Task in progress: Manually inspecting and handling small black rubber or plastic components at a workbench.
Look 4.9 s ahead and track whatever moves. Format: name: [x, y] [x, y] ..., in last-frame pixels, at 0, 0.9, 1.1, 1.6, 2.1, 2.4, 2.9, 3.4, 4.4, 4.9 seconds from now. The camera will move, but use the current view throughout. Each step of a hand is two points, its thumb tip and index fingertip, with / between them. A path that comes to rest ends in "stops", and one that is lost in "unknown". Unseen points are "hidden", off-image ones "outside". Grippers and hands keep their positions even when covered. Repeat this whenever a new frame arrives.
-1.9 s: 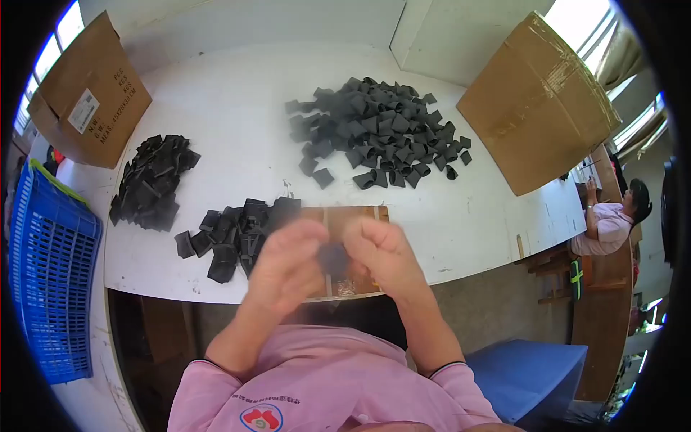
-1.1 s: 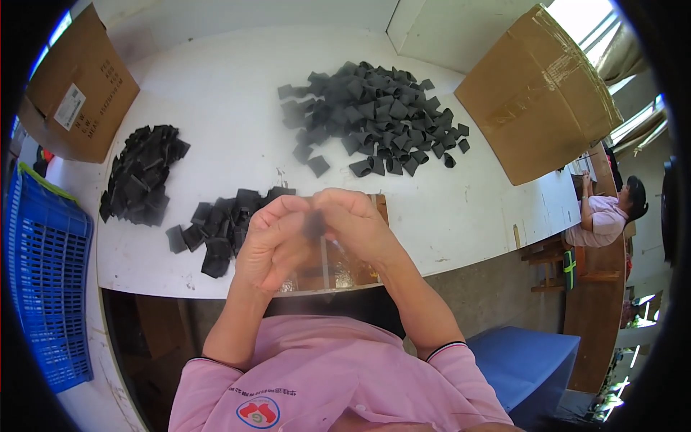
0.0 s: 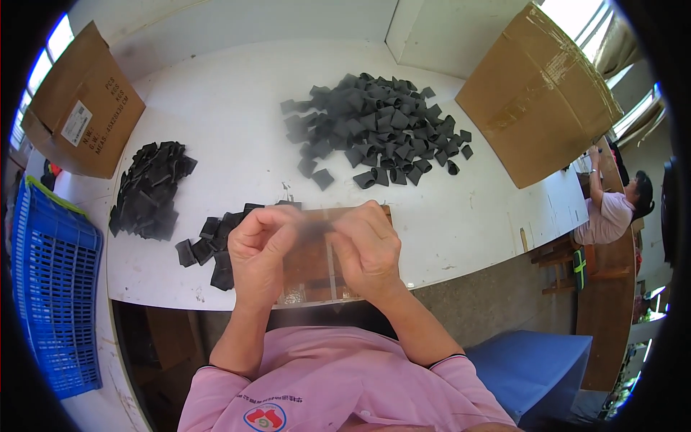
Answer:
small black fabric sleeve: [186, 253] [186, 253] [185, 246] [256, 269] [330, 264] [331, 270] [338, 258] [307, 240] [323, 234] [311, 231]
left hand: [290, 230]/[290, 217] [189, 238]/[176, 239] [192, 245]/[183, 246] [246, 266]/[247, 262] [318, 268]/[318, 262] [318, 275]/[314, 263] [301, 250]/[308, 241] [280, 228]/[290, 219] [299, 225]/[306, 216] [288, 231]/[292, 227]
right hand: [328, 235]/[335, 229] [410, 173]/[391, 186] [381, 236]/[370, 250] [310, 299]/[315, 287] [335, 270]/[338, 259] [335, 262]/[340, 256] [348, 235]/[345, 257] [334, 216]/[330, 237] [315, 250]/[334, 217] [322, 237]/[327, 227]

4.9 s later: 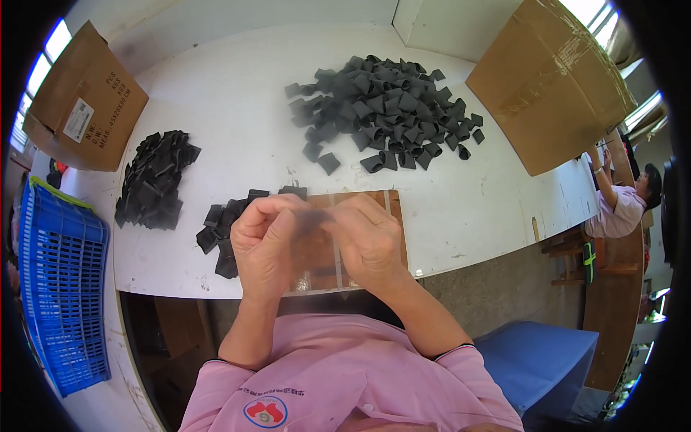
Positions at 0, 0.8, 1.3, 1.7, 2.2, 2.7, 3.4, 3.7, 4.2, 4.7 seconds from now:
small black fabric sleeve: hidden [214, 213] [200, 210] [314, 254] [365, 260] [361, 260] [351, 249] [354, 264] [337, 272] [321, 225]
left hand: [288, 219]/[293, 215] [217, 217]/[209, 211] [197, 211]/[189, 201] [305, 257]/[303, 234] [346, 258]/[348, 254] [346, 253]/[348, 256] [340, 256]/[340, 254] [347, 261]/[350, 252] [318, 265]/[321, 257] [303, 219]/[307, 208]
right hand: [326, 225]/[330, 215] [370, 219]/[356, 230] [344, 262]/[347, 259] [319, 269]/[324, 255] [372, 250]/[364, 248] [362, 252]/[354, 254] [355, 261]/[358, 254] [360, 258]/[362, 255] [349, 252]/[347, 271] [333, 201]/[331, 225]

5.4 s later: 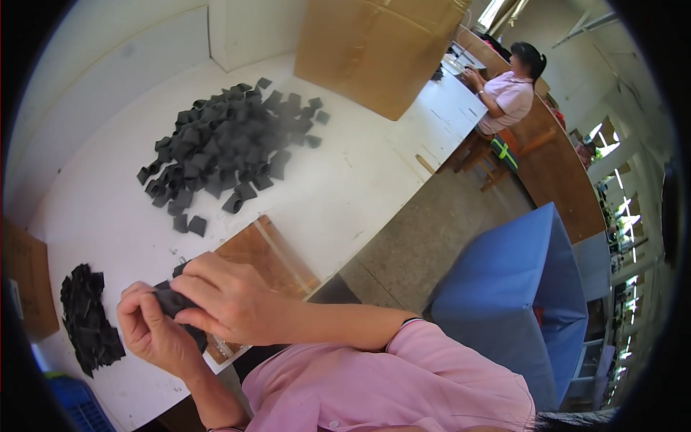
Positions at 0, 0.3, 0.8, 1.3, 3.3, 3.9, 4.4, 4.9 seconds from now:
small black fabric sleeve: [173, 301] [173, 297] [172, 305] [189, 295] hidden hidden hidden hidden
small black fabric sleeve: [148, 351] [148, 351] [148, 351] [148, 351] [252, 286] [254, 289] [255, 295] [249, 311]
left hand: [147, 292]/[151, 301] [151, 296]/[154, 305] [148, 308]/[155, 310] [189, 302]/[177, 289] [248, 299]/[248, 299] [246, 301]/[249, 301] [264, 301]/[261, 303] [242, 316]/[233, 302]
right hand: [185, 317]/[179, 285] [194, 301]/[182, 279] [190, 299]/[184, 283] [198, 302]/[191, 284] [270, 302]/[269, 293] [273, 310]/[267, 299] [264, 307]/[264, 292] [259, 302]/[258, 298]

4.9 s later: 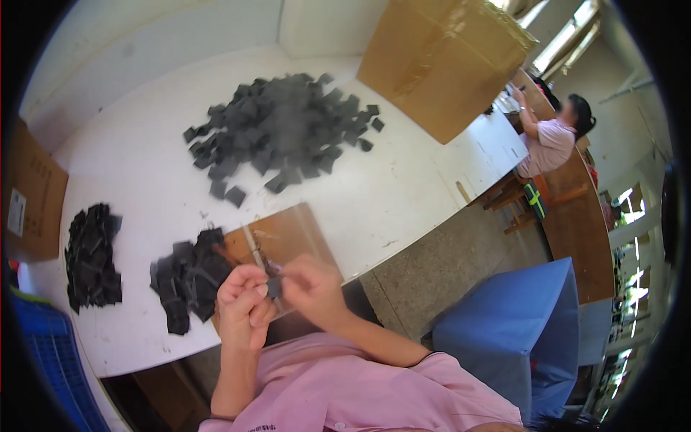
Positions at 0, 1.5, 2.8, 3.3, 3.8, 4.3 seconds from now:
small black fabric sleeve: [273, 287] [226, 252] [201, 246] [210, 251] hidden hidden
left hand: [265, 290]/[260, 274] [211, 251]/[210, 238] [172, 247]/[182, 247] [211, 250]/[205, 242] [208, 293]/[211, 272] [211, 288]/[207, 285]
right hand: [286, 281]/[286, 277] [228, 231]/[236, 245] [233, 251]/[232, 237] [236, 248]/[226, 236] [286, 204]/[276, 205] [276, 289]/[275, 279]

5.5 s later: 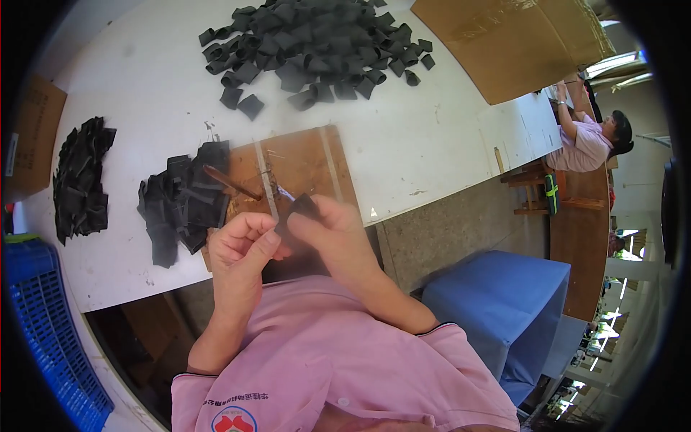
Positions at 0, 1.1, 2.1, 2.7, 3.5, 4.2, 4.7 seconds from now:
small black fabric sleeve: [297, 221] [290, 215] [276, 228] [228, 177] [242, 181] [209, 188] [207, 176]
left hand: [272, 232]/[274, 226] [275, 227]/[278, 225] [260, 228]/[251, 218] [191, 181]/[198, 150] [233, 188]/[217, 138] [181, 201]/[187, 189] [181, 183]/[189, 180]
right hand: [296, 213]/[291, 222] [295, 214]/[313, 180] [283, 209]/[283, 224] [228, 141]/[244, 180] [260, 168]/[272, 136] [231, 195]/[238, 177] [227, 179]/[236, 171]

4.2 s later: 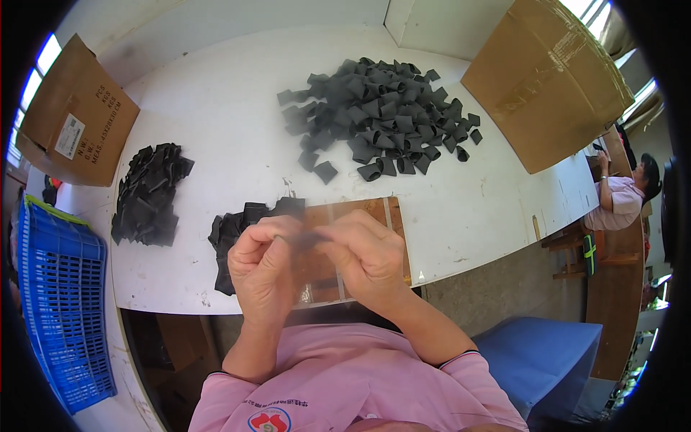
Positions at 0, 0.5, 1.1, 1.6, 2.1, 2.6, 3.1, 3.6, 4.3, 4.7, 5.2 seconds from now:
small black fabric sleeve: [303, 240] [301, 230] [350, 247] [354, 260] [369, 274] hidden hidden hidden hidden hidden hidden
small black fabric sleeve: hidden hidden hidden hidden hidden hidden [281, 237] [357, 258] [350, 272] [332, 272] [317, 234]
left hand: [282, 246]/[285, 237] [279, 231]/[286, 230] [342, 262]/[340, 253] [346, 271]/[346, 274] [325, 279]/[323, 280] [288, 237]/[285, 231] [265, 240]/[265, 237] [345, 268]/[345, 267] [346, 274]/[341, 263] [313, 265]/[310, 244] [296, 229]/[290, 203]
right hand: [318, 248]/[326, 236] [316, 235]/[324, 230] [365, 252]/[356, 270] [359, 278]/[367, 270] [384, 263]/[380, 259] [382, 242]/[381, 234] [347, 277]/[352, 263] [369, 265]/[375, 258] [361, 266]/[362, 263] [343, 260]/[341, 273] [331, 209]/[335, 215]

